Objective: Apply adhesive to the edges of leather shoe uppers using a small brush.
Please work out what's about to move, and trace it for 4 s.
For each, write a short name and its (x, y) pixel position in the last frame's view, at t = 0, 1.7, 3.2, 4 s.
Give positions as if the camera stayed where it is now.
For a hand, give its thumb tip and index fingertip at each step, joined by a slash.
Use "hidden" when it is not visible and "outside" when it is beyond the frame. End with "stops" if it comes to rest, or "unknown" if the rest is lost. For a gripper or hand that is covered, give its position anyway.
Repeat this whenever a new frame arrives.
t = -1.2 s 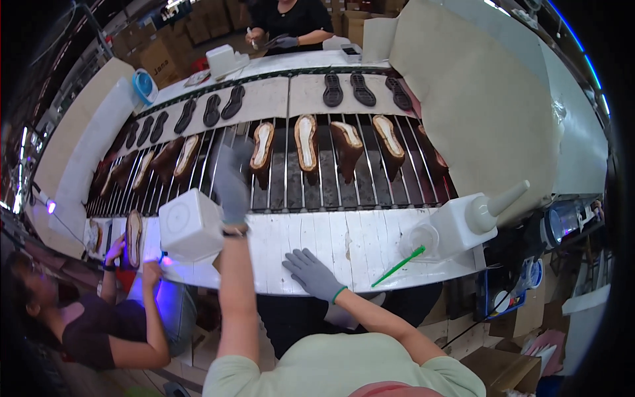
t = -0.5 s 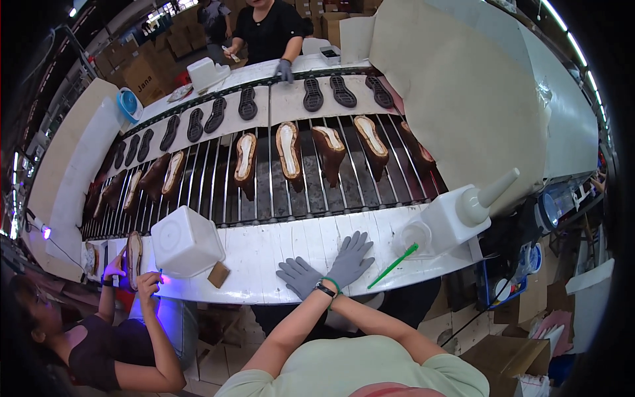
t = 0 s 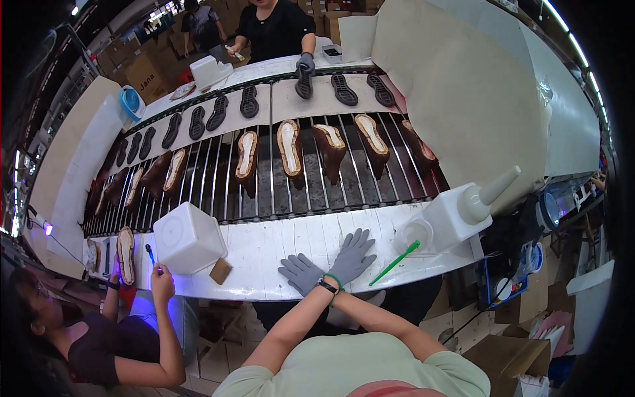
brown leather boot upper: (290, 152) (290, 152) (296, 278) (312, 289)
small green brush: (395, 263) (395, 263) (395, 263) (427, 244)
right hand: (290, 283)/(280, 268) (314, 244)/(309, 230) (402, 263)/(401, 259) (433, 252)/(437, 251)

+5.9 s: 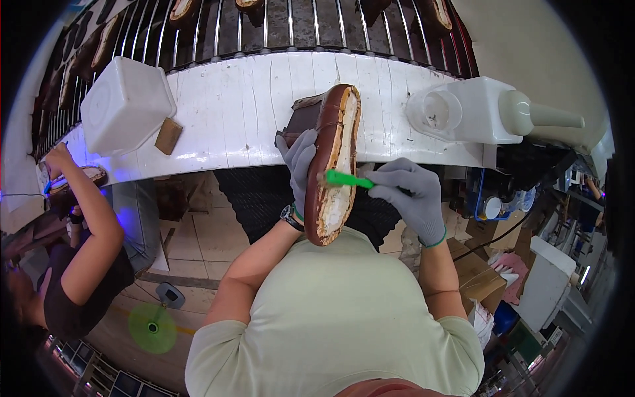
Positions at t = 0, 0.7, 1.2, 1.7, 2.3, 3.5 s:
small green brush: (363, 183) (376, 126) (376, 114) (368, 188) stops
left hand: (347, 168)/(314, 146) (356, 166)/(320, 150) (354, 164)/(323, 146) (360, 171)/(319, 135) (357, 170)/(318, 135) (339, 202)/(347, 135)
right hand: (371, 196)/(368, 176) (388, 134)/(385, 126) (388, 127)/(386, 123) (377, 200)/(369, 184) (374, 193)/(371, 177) (381, 193)/(375, 174)

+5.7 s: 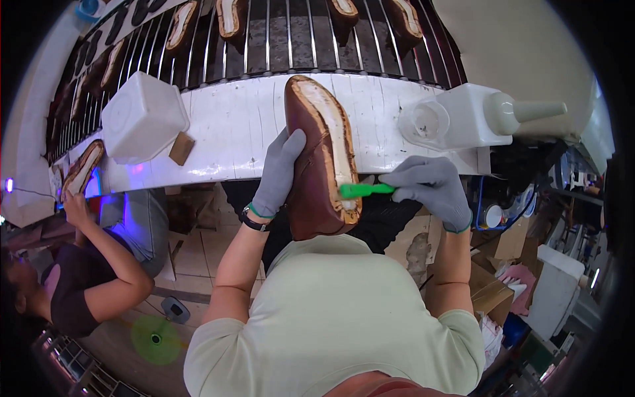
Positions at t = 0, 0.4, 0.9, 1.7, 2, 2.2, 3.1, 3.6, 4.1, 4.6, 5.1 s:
brown leather boot upper: (321, 162) (325, 163) (330, 159) (325, 165) (316, 158) (306, 154) (337, 185) (333, 207) (331, 200) (330, 165) (330, 172)
small green brush: (382, 189) (375, 151) (368, 105) (372, 126) (368, 162) (362, 201) (370, 191) (365, 176) (376, 178) (380, 152) (385, 169)
left hand: (293, 131)/(310, 127) (309, 138)/(313, 124) (334, 162)/(310, 115) (320, 157)/(314, 120) (305, 140)/(309, 120) (293, 133)/(301, 117) (338, 138)/(353, 146) (367, 218)/(381, 196) (371, 208)/(383, 180) (336, 143)/(342, 120) (328, 129)/(344, 130)
right hand: (394, 193)/(383, 171) (388, 168)/(380, 147) (382, 121)/(376, 104) (392, 133)/(378, 116) (385, 164)/(370, 151) (383, 198)/(369, 185) (389, 188)/(372, 175) (383, 174)/(365, 162) (396, 178)/(380, 165) (401, 167)/(389, 144) (404, 177)/(392, 159)

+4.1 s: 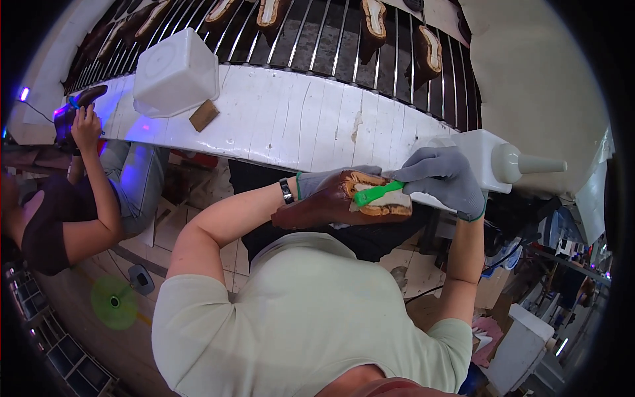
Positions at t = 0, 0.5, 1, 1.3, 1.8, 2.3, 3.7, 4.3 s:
brown leather boot upper: (340, 200) (345, 170) (343, 176) (340, 173) (342, 179) (342, 211) (331, 154) (323, 129)
small green brush: (390, 188) (398, 166) (399, 183) (394, 183) (395, 191) (393, 190) (383, 204) (395, 173)
left hand: (376, 216)/(391, 195) (357, 151)/(366, 134) (353, 137)/(365, 143) (343, 129)/(354, 144) (351, 136)/(360, 150) (394, 230)/(399, 210) (329, 116)/(334, 116) (305, 170)/(309, 109)
right hand: (406, 192)/(397, 176) (413, 185)/(408, 162) (413, 194)/(407, 175) (411, 192)/(403, 175) (411, 195)/(402, 180) (408, 191)/(398, 175) (403, 206)/(395, 193) (392, 181)/(380, 181)

